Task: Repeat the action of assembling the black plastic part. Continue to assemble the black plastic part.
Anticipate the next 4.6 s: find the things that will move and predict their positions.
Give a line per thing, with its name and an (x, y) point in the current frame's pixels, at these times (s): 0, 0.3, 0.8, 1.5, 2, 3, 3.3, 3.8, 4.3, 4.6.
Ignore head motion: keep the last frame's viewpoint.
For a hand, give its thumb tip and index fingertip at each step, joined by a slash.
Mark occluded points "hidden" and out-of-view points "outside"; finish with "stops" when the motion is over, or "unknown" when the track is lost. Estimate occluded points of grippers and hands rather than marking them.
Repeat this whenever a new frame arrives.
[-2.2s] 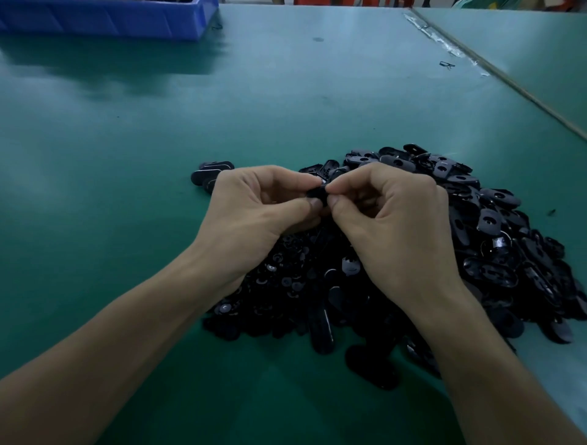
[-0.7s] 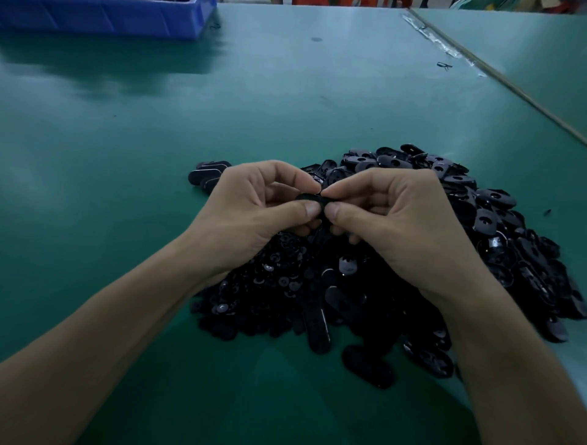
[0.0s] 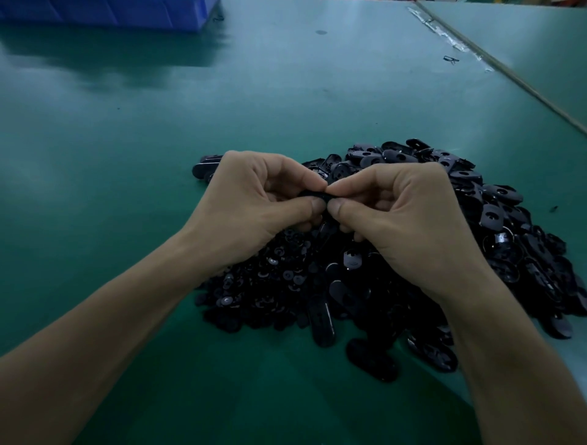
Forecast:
black oval plastic part: (317, 197) (306, 185) (227, 165) hidden hidden hidden hidden hidden hidden hidden
black oval plastic part: hidden hidden (344, 225) (333, 196) (324, 186) (286, 168) (282, 169) (290, 161) (289, 161) (300, 169)
left hand: (321, 207)/(323, 193) (299, 191)/(304, 177) (232, 165)/(228, 155) (271, 151)/(270, 171) (314, 183)/(317, 186) (291, 160)/(295, 146) (286, 157)/(295, 142) (300, 181)/(297, 143) (289, 168)/(285, 147) (294, 173)/(294, 160)
right hand: (326, 203)/(324, 192) (343, 189)/(327, 172) (307, 229)/(318, 217) (321, 195)/(344, 196) (322, 186)/(331, 172) (283, 241)/(289, 232) (281, 237)/(286, 229) (293, 224)/(282, 223) (311, 206)/(289, 207) (324, 190)/(316, 183)

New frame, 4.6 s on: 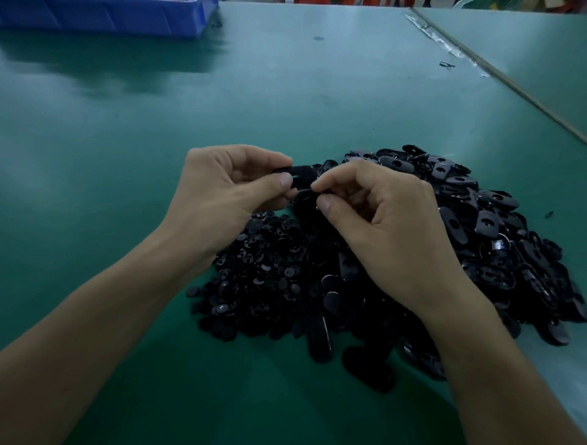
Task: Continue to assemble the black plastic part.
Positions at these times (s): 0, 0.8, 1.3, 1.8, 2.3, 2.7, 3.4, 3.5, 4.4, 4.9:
black oval plastic part: (295, 176) (310, 177) (309, 176) (309, 176) (311, 175) (310, 176) (310, 187) (310, 188) (309, 193) (315, 199)
small black round plastic button: hidden hidden (338, 178) (336, 178) (338, 176) (327, 182) hidden hidden hidden hidden
left hand: (290, 180)/(290, 168) (297, 184)/(306, 164) (297, 183)/(305, 162) (298, 184)/(307, 162) (300, 184)/(309, 163) (299, 187)/(308, 166) (312, 200)/(323, 175) (312, 199)/(324, 175) (316, 208)/(317, 186) (313, 202)/(313, 182)
right hand: (320, 198)/(312, 191) (321, 193)/(331, 179) (333, 185)/(328, 159) (329, 187)/(339, 173) (333, 187)/(334, 168) (329, 182)/(324, 173) (320, 191)/(324, 183) (323, 190)/(327, 182) (316, 194)/(307, 179) (318, 203)/(321, 199)

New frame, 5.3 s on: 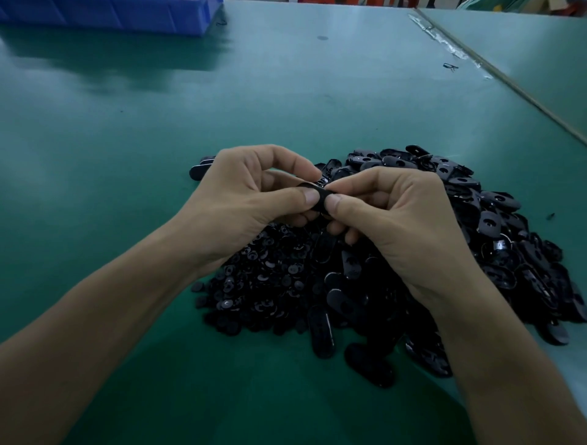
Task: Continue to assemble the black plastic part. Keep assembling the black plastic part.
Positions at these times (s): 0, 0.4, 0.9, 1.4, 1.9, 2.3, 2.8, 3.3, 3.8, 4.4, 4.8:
black oval plastic part: (318, 197) (319, 199) (314, 203) (252, 173) (235, 180) (235, 181) hidden hidden hidden hidden hidden
black oval plastic part: hidden hidden hidden hidden (335, 230) (339, 199) (325, 187) (322, 184) (309, 179) (302, 169) (301, 174)
left hand: (319, 199)/(316, 182) (318, 202)/(319, 184) (313, 211)/(316, 193) (251, 174)/(252, 159) (243, 177)/(237, 167) (248, 171)/(241, 170) (315, 197)/(314, 197) (323, 177)/(310, 160) (312, 197)/(311, 163) (296, 182)/(298, 163) (288, 178)/(300, 162)
right hand: (323, 200)/(326, 195) (321, 201)/(327, 198) (323, 206)/(324, 204) (304, 236)/(318, 204) (309, 231)/(316, 227) (318, 202)/(320, 198) (329, 191)/(331, 180) (319, 196)/(329, 191) (323, 194)/(316, 180) (279, 263)/(281, 260) (281, 261)/(290, 263)

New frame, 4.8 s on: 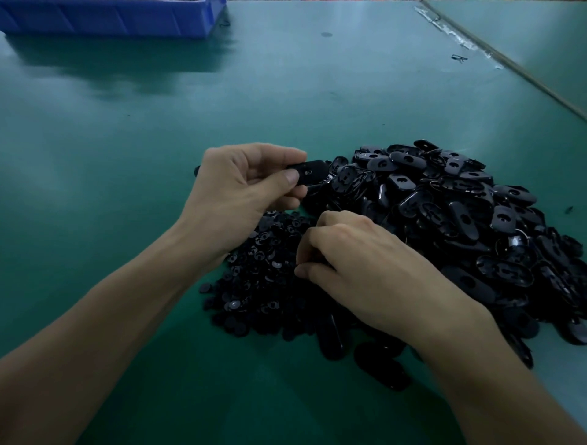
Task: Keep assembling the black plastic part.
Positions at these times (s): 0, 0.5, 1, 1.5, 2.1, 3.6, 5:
black oval plastic part: (307, 172) (305, 178) (309, 179) (322, 189) (321, 189) (323, 195) (239, 178)
left hand: (294, 177)/(305, 161) (293, 180)/(304, 163) (301, 187)/(309, 165) (318, 202)/(329, 181) (320, 202)/(330, 181) (322, 202)/(325, 186) (242, 175)/(237, 167)
right hand: (289, 261)/(297, 263) (315, 208)/(315, 218) (334, 190)/(325, 189) (336, 189)/(337, 184) (333, 190)/(334, 187) (329, 199)/(328, 191) (323, 230)/(338, 228)

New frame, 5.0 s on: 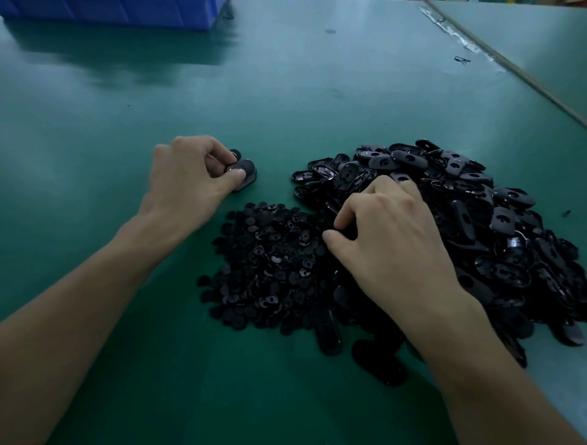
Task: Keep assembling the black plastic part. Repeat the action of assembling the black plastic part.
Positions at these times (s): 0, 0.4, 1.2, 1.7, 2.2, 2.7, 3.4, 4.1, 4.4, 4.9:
black oval plastic part: hidden (344, 220) (323, 184) (322, 188) (306, 172) (300, 175) (301, 178) (299, 173) (305, 178) (315, 179)
small black round plastic button: hidden hidden hidden hidden hidden hidden hidden hidden (314, 207) (331, 190)
left hand: (243, 168)/(239, 160) (239, 166)/(235, 151) (318, 188)/(307, 177) (320, 174)/(320, 174) (302, 175)/(308, 162) (303, 176)/(305, 168) (298, 174)/(298, 161) (294, 176)/(295, 164) (297, 181)/(300, 169) (306, 189)/(311, 174)
right hand: (323, 225)/(338, 224) (326, 224)/(336, 230) (330, 191)/(324, 173) (320, 195)/(327, 191) (326, 206)/(327, 206) (302, 234)/(311, 232) (298, 233)/(308, 233) (317, 206)/(322, 215) (316, 211)/(307, 202) (336, 188)/(329, 168)

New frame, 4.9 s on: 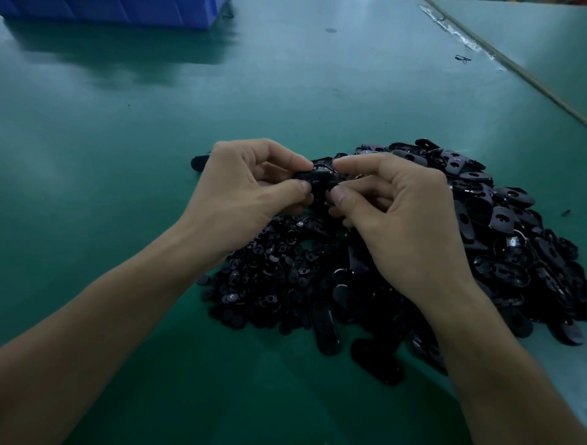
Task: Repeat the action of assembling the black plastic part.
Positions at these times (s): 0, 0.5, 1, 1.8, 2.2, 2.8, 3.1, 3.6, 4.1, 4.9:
black oval plastic part: (314, 179) (318, 183) (320, 189) (313, 197) (318, 187) (320, 191) (322, 194) (288, 164) (238, 171) hidden
left hand: (305, 189)/(310, 174) (319, 195)/(322, 175) (324, 204)/(328, 183) (313, 205)/(321, 193) (321, 201)/(323, 181) (321, 205)/(327, 184) (319, 206)/(325, 189) (281, 169)/(287, 153) (240, 168)/(238, 156) (283, 179)/(281, 177)
right hand: (335, 188)/(328, 168) (331, 189)/(331, 180) (331, 190)/(328, 185) (326, 202)/(327, 195) (326, 188)/(324, 179) (326, 197)/(329, 196) (330, 198)/(329, 198) (363, 173)/(351, 153) (307, 219)/(323, 221) (329, 201)/(328, 212)

